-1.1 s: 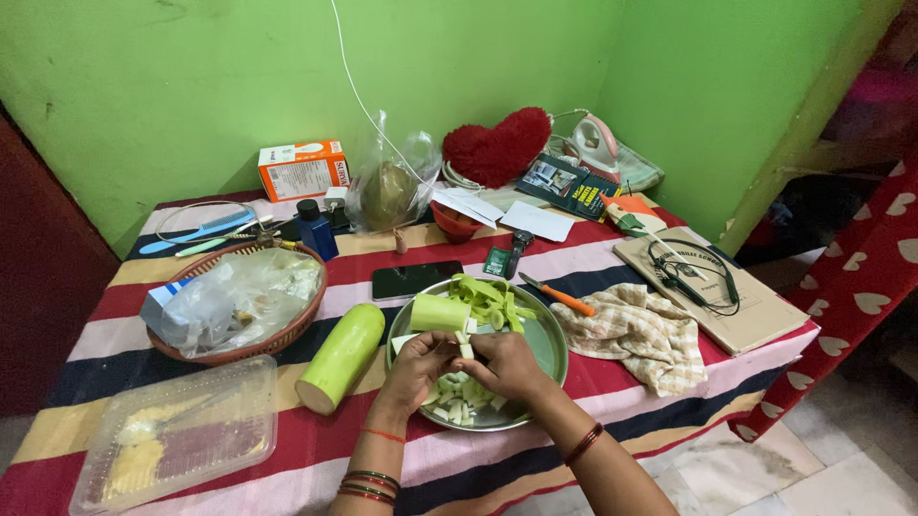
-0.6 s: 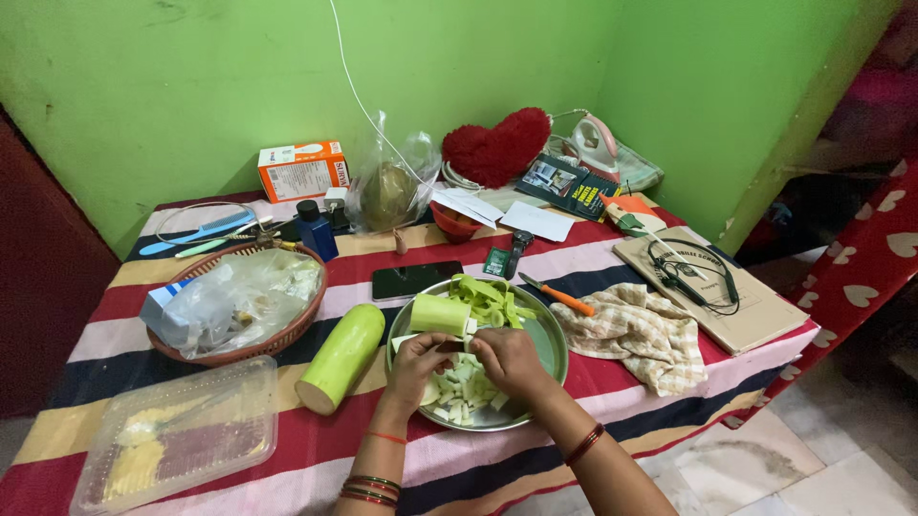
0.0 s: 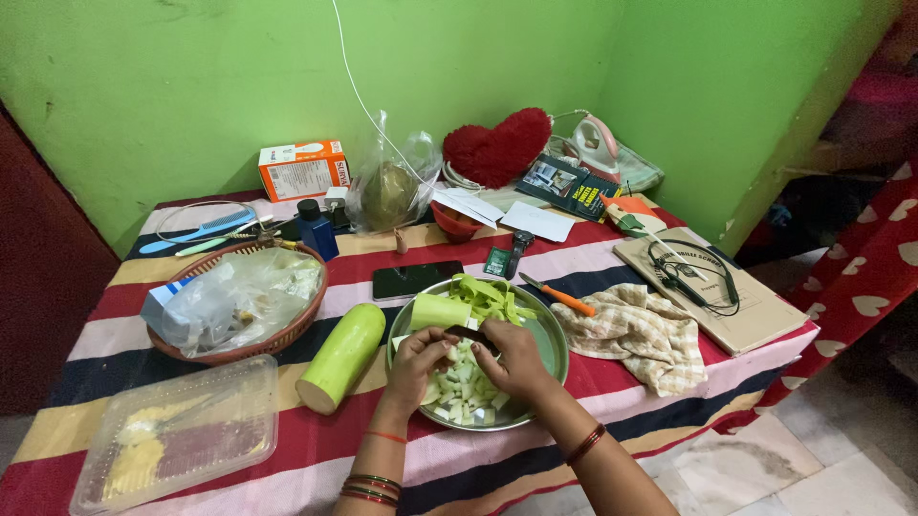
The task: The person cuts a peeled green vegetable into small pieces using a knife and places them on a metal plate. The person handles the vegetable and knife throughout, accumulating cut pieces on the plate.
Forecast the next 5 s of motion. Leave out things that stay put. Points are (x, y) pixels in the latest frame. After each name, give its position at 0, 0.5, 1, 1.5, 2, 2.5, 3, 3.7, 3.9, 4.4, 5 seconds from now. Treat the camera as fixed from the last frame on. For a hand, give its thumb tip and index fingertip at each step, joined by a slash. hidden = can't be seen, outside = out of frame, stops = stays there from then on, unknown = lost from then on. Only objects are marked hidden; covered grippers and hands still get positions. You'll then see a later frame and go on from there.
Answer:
long peeled gourd wedge: (400, 344) (400, 344) (400, 344) (400, 344) (400, 344) (400, 344) (400, 344) (400, 344) (400, 344) (400, 344) (433, 347)
left hand: (445, 343)/(454, 341) (453, 346)/(460, 340) (449, 347)/(457, 339) (453, 349)/(460, 342) (448, 348)/(453, 344) (441, 341)/(452, 333) (454, 346)/(459, 340) (459, 350)/(462, 336) (458, 351)/(459, 337) (403, 342)/(395, 342) (440, 369)/(428, 350)
right hand: (471, 348)/(484, 341) (455, 370)/(478, 349) (457, 365)/(483, 360) (454, 368)/(477, 348) (457, 365)/(482, 360) (467, 344)/(479, 346) (458, 352)/(480, 341) (461, 355)/(470, 346) (461, 357)/(478, 348) (466, 346)/(491, 343) (474, 334)/(495, 341)

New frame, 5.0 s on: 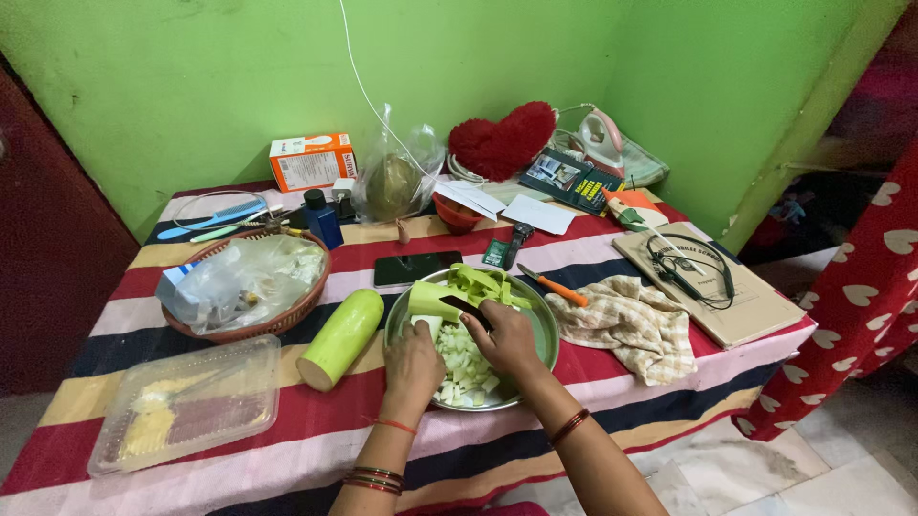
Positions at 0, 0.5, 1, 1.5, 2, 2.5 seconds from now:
dark-bladed knife: (469, 310) (478, 301) (478, 317) (458, 325) (445, 341) (475, 317)
long peeled gourd wedge: (426, 330) (438, 311) (445, 324) stops
left hand: (432, 352)/(421, 333) (450, 327)/(438, 305) (457, 344)/(452, 317) (455, 343)/(448, 311) (454, 338)/(444, 311) (460, 347)/(452, 313)
right hand: (464, 316)/(484, 324) (453, 337)/(485, 320) (447, 349)/(480, 323) (447, 350)/(472, 328) (444, 354)/(459, 335) (446, 352)/(476, 320)

